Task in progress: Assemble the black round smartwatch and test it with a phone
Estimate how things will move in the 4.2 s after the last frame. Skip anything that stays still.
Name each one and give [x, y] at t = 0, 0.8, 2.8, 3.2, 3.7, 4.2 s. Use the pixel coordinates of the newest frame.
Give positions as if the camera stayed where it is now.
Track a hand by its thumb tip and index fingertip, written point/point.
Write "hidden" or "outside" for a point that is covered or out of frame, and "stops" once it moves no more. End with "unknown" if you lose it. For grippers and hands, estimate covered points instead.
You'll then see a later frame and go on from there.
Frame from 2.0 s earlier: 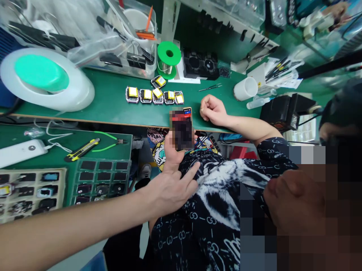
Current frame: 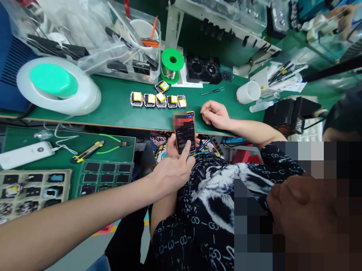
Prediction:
right hand: [203, 111]/[202, 113] [203, 112]/[202, 113] [203, 113]/[203, 114] [203, 130]/[198, 129] [199, 139]/[190, 136] [203, 133]/[196, 132]

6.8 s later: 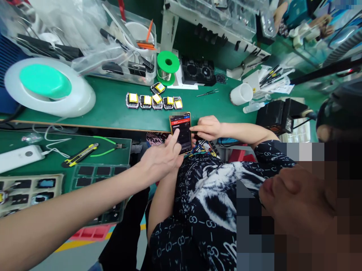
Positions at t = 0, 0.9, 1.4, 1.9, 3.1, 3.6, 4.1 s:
left hand: [172, 152]/[173, 152] [173, 167]/[180, 159] [172, 160]/[175, 156] [177, 168]/[181, 164] [176, 162]/[175, 158] [176, 170]/[185, 161] [176, 170]/[182, 161]

